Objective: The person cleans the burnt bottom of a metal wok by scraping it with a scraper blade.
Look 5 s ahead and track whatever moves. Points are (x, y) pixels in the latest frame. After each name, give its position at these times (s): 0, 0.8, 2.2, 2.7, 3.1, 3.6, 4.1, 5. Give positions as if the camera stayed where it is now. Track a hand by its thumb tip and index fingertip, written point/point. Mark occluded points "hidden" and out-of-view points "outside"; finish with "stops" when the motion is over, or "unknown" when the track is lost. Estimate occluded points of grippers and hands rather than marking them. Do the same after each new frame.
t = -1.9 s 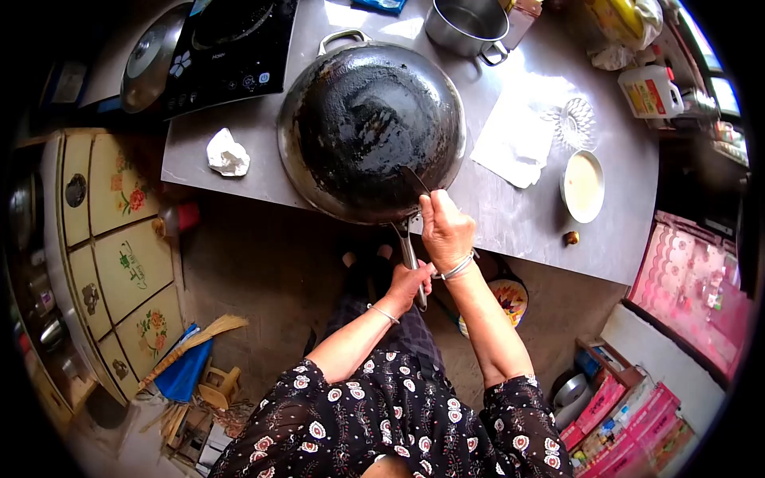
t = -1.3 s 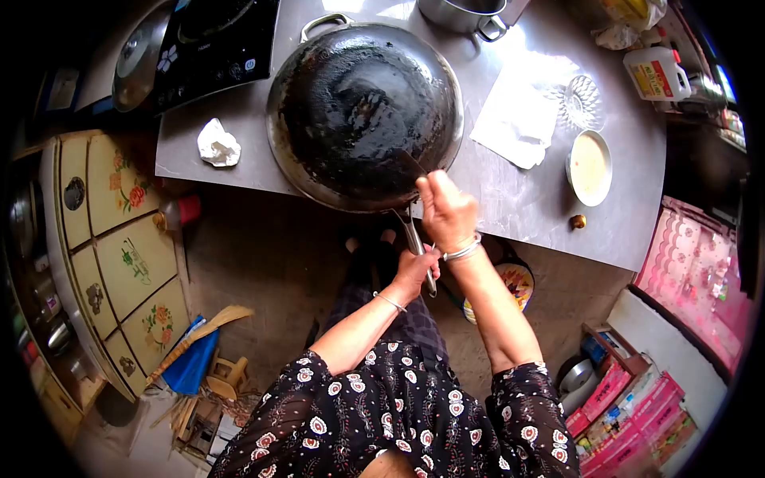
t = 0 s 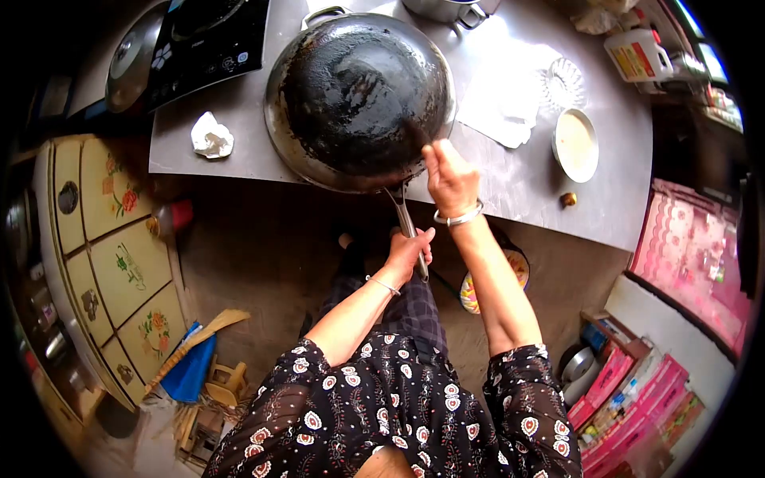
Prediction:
burnt metal wok: (360, 103) (360, 104) (358, 100) (355, 105) (355, 105) (354, 106) (352, 109) (317, 134)
dark scraper blade: (424, 142) (508, 146) (572, 104) (440, 118) (434, 139) (442, 130) (430, 130) (425, 166)
left hand: (433, 233)/(425, 237) (434, 228)/(423, 233) (432, 230)/(424, 235) (435, 227)/(426, 233) (435, 226)/(426, 231) (443, 255)/(435, 254) (423, 304)/(420, 296) (415, 335)/(396, 340)
right hand: (425, 146)/(435, 156) (509, 155)/(513, 160) (571, 111)/(567, 120) (443, 127)/(451, 131) (434, 148)/(444, 152) (444, 141)/(449, 145) (436, 143)/(449, 156) (425, 175)/(433, 185)

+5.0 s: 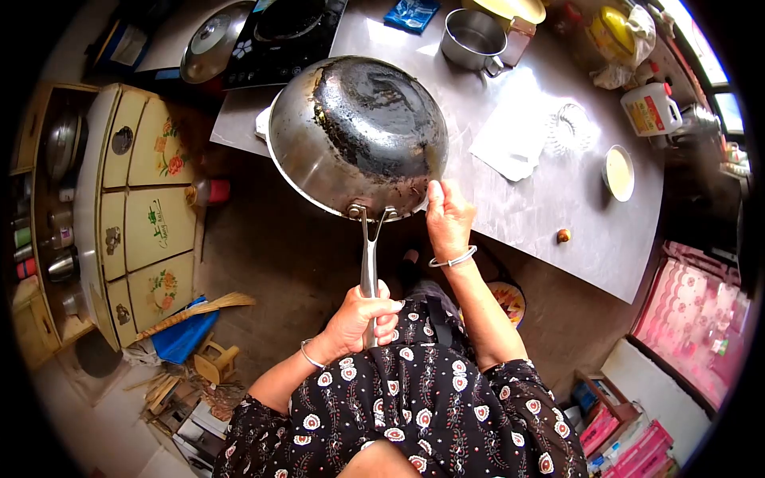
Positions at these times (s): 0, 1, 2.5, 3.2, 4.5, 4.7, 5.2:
burnt metal wok: (357, 137) (359, 141) (359, 149) (359, 152) stops
dark scraper blade: (430, 177) (424, 189) (420, 188) (427, 178) (408, 188) (413, 182) (402, 187)
right hand: (430, 183)/(435, 192) (423, 195)/(431, 205) (425, 195)/(430, 206) (428, 186)/(434, 196) (407, 198)/(415, 209) (408, 194)/(418, 207) (404, 200)/(414, 213)

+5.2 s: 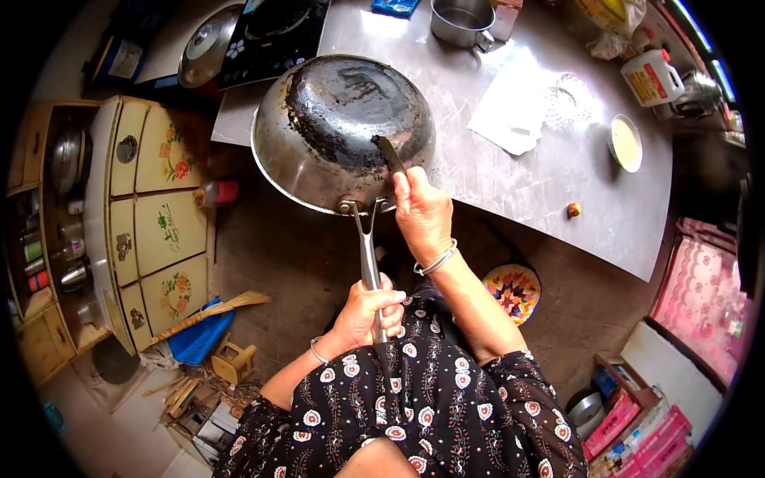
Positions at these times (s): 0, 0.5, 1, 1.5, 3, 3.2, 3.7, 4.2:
burnt metal wok: (344, 134) (343, 134) (341, 135) (334, 136) (321, 132) stops
dark scraper blade: (394, 163) (395, 155) (388, 147) (388, 164) (313, 87) (316, 93) (294, 91) (315, 121)
left hand: (402, 295)/(388, 291) (401, 294)/(389, 292) (403, 294)/(388, 292) (396, 295)/(381, 293) (371, 290)/(356, 296) stops
right hand: (398, 175)/(409, 188) (399, 169)/(411, 181) (395, 162)/(411, 173) (391, 176)/(405, 186) (319, 89)/(335, 86) (323, 96)/(341, 94) (300, 91)/(320, 87) (319, 116)/(336, 106)

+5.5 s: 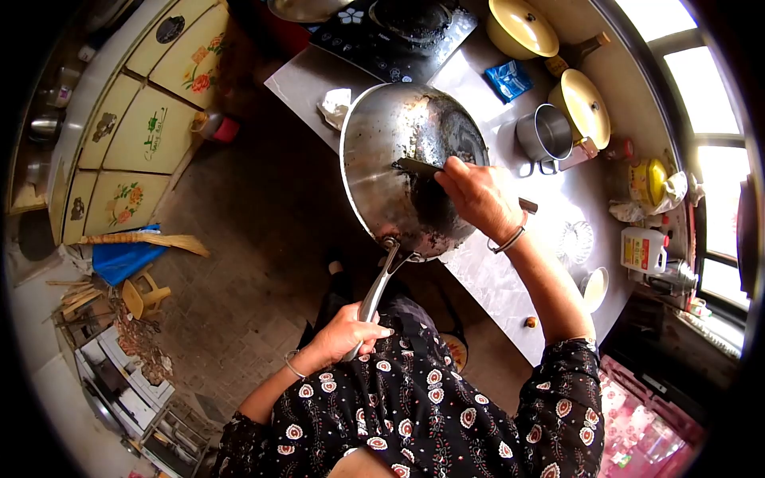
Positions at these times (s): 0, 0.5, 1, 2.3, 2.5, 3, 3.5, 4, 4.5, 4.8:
dark scraper blade: (432, 171) (435, 162) (441, 138) (446, 149) (447, 180) (442, 146) (446, 154) (449, 195) (439, 191) (445, 163)
right hand: (438, 173)/(458, 174) (440, 169)/(458, 170) (446, 148)/(460, 155) (451, 162)/(468, 169) (452, 185)/(470, 191) (447, 153)/(464, 159) (452, 165)/(469, 169) (450, 202)/(468, 203) (443, 194)/(462, 193) (448, 171)/(467, 173)

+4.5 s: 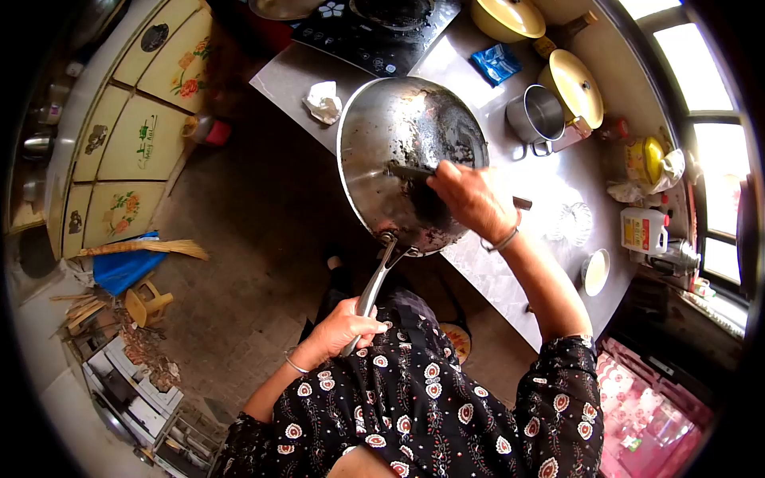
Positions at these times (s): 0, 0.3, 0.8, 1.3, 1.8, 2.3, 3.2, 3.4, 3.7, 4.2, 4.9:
dark scraper blade: (427, 177) (430, 148) (437, 150) (426, 163) (417, 206) (409, 231) (452, 182) (449, 196) (456, 190) (456, 200) (443, 220)
left hand: (383, 328)/(367, 325) (387, 330)/(370, 326) (389, 330)/(374, 329) (388, 328)/(371, 329) (383, 327)/(363, 325) (378, 324)/(359, 320) (385, 319)/(369, 314) stops
right hand: (430, 180)/(450, 177) (434, 155)/(454, 157) (441, 161)/(460, 163) (430, 174)/(449, 174) (423, 211)/(441, 209) (415, 234)/(432, 242) (451, 194)/(469, 201) (450, 205)/(465, 214) (457, 200)/(471, 212) (456, 212)/(466, 226) (442, 228)/(449, 242)

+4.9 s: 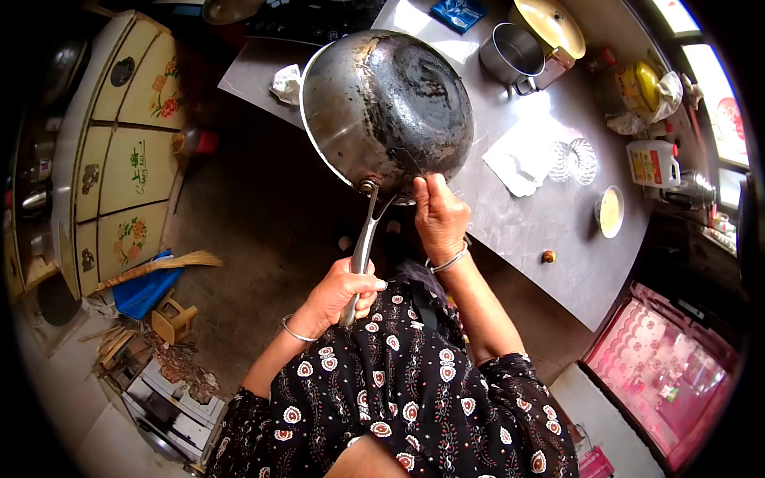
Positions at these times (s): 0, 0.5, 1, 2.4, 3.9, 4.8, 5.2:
dark scraper blade: (417, 171) (395, 183) (412, 130) (406, 151) (407, 133) (410, 105) (427, 145)
right hand: (417, 179)/(429, 193) (400, 188)/(416, 200) (415, 140)/(435, 148) (410, 155)/(430, 154) (413, 143)/(431, 138) (417, 114)/(439, 115) (431, 148)/(453, 147)

